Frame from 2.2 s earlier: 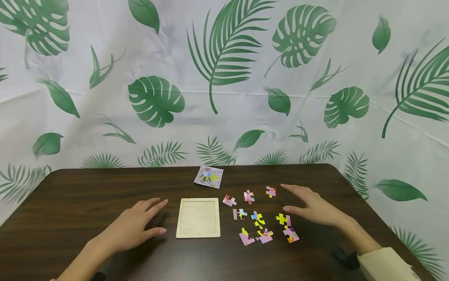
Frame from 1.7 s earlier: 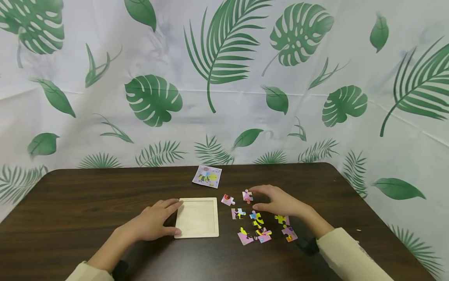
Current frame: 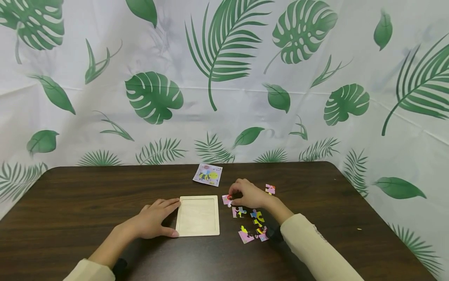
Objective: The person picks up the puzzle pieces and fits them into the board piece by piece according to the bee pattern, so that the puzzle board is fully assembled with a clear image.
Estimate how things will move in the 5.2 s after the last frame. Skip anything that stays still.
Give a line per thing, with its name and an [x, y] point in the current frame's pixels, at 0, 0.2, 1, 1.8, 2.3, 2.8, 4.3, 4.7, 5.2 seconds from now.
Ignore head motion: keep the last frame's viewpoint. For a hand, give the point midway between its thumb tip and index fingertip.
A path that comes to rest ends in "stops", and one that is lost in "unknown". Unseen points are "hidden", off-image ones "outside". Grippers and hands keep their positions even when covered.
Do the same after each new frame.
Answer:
pink corner puzzle piece with red patch: [227, 200] [227, 200] [227, 200] [198, 201] [190, 204] stops
right hand: [233, 200] [233, 200] [233, 200] [205, 202] [197, 205] [193, 206] [192, 204] [199, 198] [238, 189]

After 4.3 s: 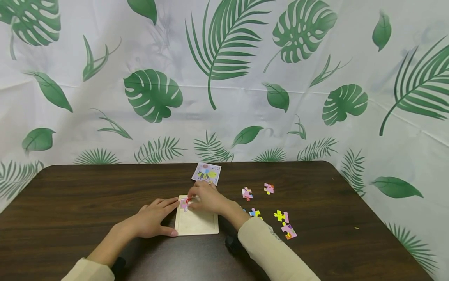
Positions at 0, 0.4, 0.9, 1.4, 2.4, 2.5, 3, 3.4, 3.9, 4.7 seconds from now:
right hand: [191, 203] [198, 197] [237, 188] [252, 189] [253, 195] stops

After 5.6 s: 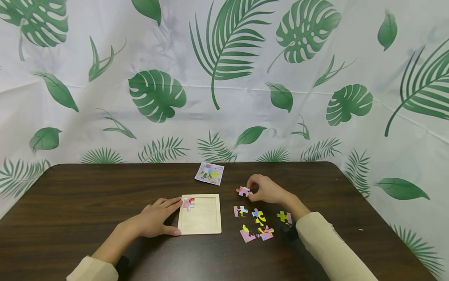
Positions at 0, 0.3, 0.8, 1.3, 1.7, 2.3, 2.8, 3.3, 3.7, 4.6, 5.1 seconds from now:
pink edge puzzle piece with red tab: [243, 191] [229, 192] [206, 199] [200, 201] stops
right hand: [249, 193] [235, 193] [213, 200] [206, 203] [206, 204] [206, 204] [205, 205] [205, 204] [206, 201] [234, 190] [266, 185]

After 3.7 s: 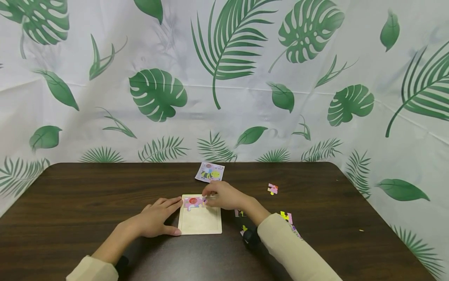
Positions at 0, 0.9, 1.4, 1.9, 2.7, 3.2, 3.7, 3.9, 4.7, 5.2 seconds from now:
right hand: [207, 201] [235, 190] [266, 185] [278, 188] [278, 191] stops

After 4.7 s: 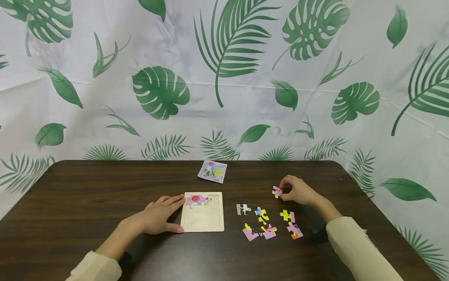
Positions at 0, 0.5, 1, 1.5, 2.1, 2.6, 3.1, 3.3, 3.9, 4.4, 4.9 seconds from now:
pink corner puzzle piece with yellow tab: [277, 191] [277, 190] [258, 187] [235, 190] [214, 199] stops
right hand: [283, 193] [281, 192] [264, 188] [240, 190] [219, 200] [219, 200] stops

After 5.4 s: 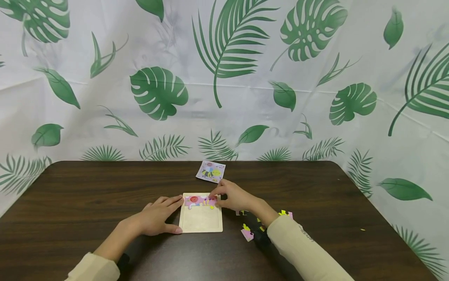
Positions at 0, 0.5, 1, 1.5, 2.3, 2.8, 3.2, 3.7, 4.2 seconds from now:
right hand: [214, 202] [217, 198] [227, 200] [243, 207] [246, 212] [246, 212] [245, 212] [246, 212] [242, 207]

